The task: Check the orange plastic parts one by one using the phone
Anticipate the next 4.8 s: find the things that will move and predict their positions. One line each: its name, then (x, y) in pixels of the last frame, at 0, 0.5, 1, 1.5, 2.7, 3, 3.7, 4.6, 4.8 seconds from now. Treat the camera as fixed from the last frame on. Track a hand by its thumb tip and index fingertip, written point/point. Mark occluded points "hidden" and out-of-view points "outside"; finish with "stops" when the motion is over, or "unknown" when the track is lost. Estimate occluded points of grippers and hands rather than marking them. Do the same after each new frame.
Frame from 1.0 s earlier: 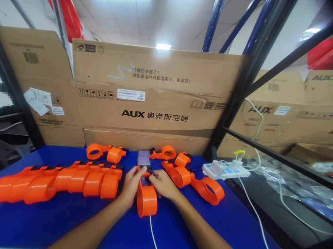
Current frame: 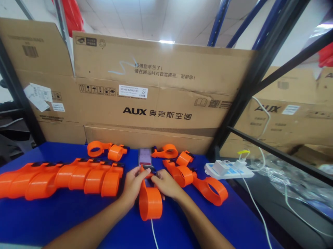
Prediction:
orange plastic tape dispenser: (150, 199) (146, 196) (145, 198) (146, 195) (150, 190) (143, 189) (144, 195) (146, 197) (146, 197)
black plastic blade cover: (148, 169) (148, 167) (147, 168) (147, 166) (144, 159) (141, 160) (146, 167) stops
right hand: (151, 178)/(156, 188) (152, 180)/(153, 184) (152, 180)/(152, 184) (151, 176)/(153, 182) (153, 172)/(157, 178) (162, 171)/(160, 165) (155, 176)/(157, 175) (151, 171)/(150, 164) (149, 172)/(149, 163)

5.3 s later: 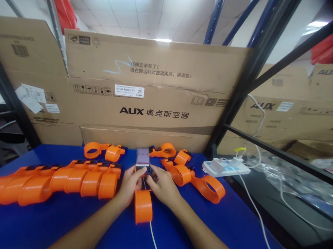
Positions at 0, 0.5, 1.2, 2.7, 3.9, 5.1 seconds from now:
dark-handled screwdriver: (153, 175) (152, 175) (154, 175) (154, 174) (154, 177) (160, 165)
left hand: (146, 167)/(145, 171) (146, 167)/(145, 172) (143, 163)/(142, 166) (142, 162)/(143, 169) (147, 167)/(147, 171) (143, 164)/(144, 170)
right hand: (149, 175)/(145, 169) (150, 174)/(146, 172) (151, 174)/(147, 159) (150, 176)/(147, 163) (150, 176)/(145, 166) (161, 158)/(157, 160)

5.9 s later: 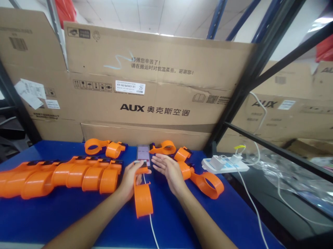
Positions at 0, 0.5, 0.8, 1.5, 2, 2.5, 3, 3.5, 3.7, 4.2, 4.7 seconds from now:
orange plastic tape dispenser: (143, 196) (143, 197) (140, 191) (140, 192) (140, 192) (144, 197) (144, 200) (143, 196) (141, 194) (141, 195) (138, 191)
black plastic blade cover: (144, 165) (146, 166) (151, 162) (152, 171) (153, 172) hidden hidden hidden hidden hidden hidden
small metal blade: hidden hidden hidden hidden hidden (145, 162) (148, 164) (147, 161) (150, 160) (151, 159) (147, 167)
left hand: (144, 160)/(143, 165) (141, 159)/(143, 168) (134, 153)/(145, 167) (133, 153)/(145, 167) (134, 153)/(145, 167) (141, 158)/(144, 166) (146, 161)/(147, 169) (142, 158)/(143, 167) (140, 157)/(142, 165) (138, 157)/(143, 163) (132, 154)/(138, 158)
right hand: (162, 156)/(157, 153) (147, 169)/(144, 162) (154, 162)/(152, 158) (154, 172)/(150, 170) (155, 174)/(150, 172) (151, 163)/(149, 157) (148, 164)/(148, 165) (152, 161)/(150, 162) (153, 159)/(152, 159) (154, 160)/(154, 159) (151, 164)/(150, 165)

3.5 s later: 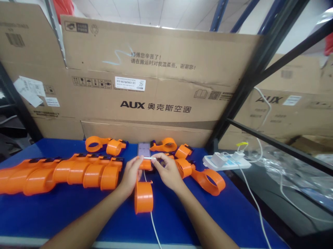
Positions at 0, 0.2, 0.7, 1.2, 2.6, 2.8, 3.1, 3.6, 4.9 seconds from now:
orange plastic tape dispenser: (144, 192) (142, 190) (141, 191) (138, 187) (142, 187) (147, 177) (148, 172) (148, 158) (128, 147)
orange plastic tape dispenser: (115, 147) (115, 147) (115, 147) (115, 147) (115, 147) (115, 147) (115, 147) (115, 147) (109, 136)
small metal blade: (148, 158) (150, 157) (152, 156) (147, 164) hidden hidden hidden hidden (137, 171)
left hand: (143, 156)/(143, 164) (140, 154)/(142, 162) (139, 154)/(143, 160) (132, 151)/(139, 155) (140, 153)/(145, 161) (144, 157)/(149, 160) (144, 157)/(147, 156) unknown
right hand: (152, 158)/(151, 159) (154, 156)/(153, 156) (155, 157)/(155, 156) (152, 161)/(150, 162) (149, 161)/(149, 153) (156, 155)/(158, 148) (158, 157)/(160, 143) (146, 169)/(152, 148) (125, 152)/(130, 139)

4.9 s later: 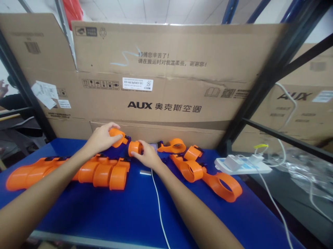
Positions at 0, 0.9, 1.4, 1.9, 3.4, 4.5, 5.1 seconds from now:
orange plastic tape dispenser: (117, 137) (146, 153) (163, 177) (148, 182) (149, 186) hidden (153, 189)
left hand: (119, 134)/(119, 128) (152, 156)/(147, 143) (160, 158)/(158, 153) (148, 157)/(148, 156) (146, 154)/(152, 157) unknown
right hand: (132, 153)/(137, 140) (160, 138)/(157, 135) (167, 150)/(163, 145) (155, 162)/(155, 162) (157, 165)/(160, 170) (173, 164)/(166, 158) (158, 163)/(156, 150)

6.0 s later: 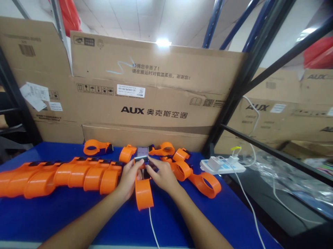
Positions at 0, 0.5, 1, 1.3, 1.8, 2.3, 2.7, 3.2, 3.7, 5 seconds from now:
orange plastic tape dispenser: (144, 190) (144, 188) (143, 190) (142, 191) (143, 192) (144, 194) (144, 194) (140, 196) (128, 194) (142, 211)
dark-handled screwdriver: (153, 166) (150, 168) (149, 170) (149, 170) (153, 167) (153, 167) (153, 168) (162, 162) hidden hidden
left hand: (143, 159)/(142, 164) (142, 158)/(141, 163) (145, 160)/(145, 163) (145, 160)/(144, 164) (143, 158)/(144, 163) (144, 160)/(145, 165) (144, 160)/(145, 165) (143, 159)/(146, 166) (130, 155)/(138, 164) (151, 168)/(152, 175)
right hand: (148, 165)/(145, 157) (150, 167)/(146, 155) (149, 172)/(146, 160) (148, 173)/(146, 162) (149, 167)/(146, 157) (150, 167)/(146, 162) (150, 167)/(146, 162) (162, 154)/(157, 153) (151, 163)/(148, 160) (155, 152)/(150, 154)

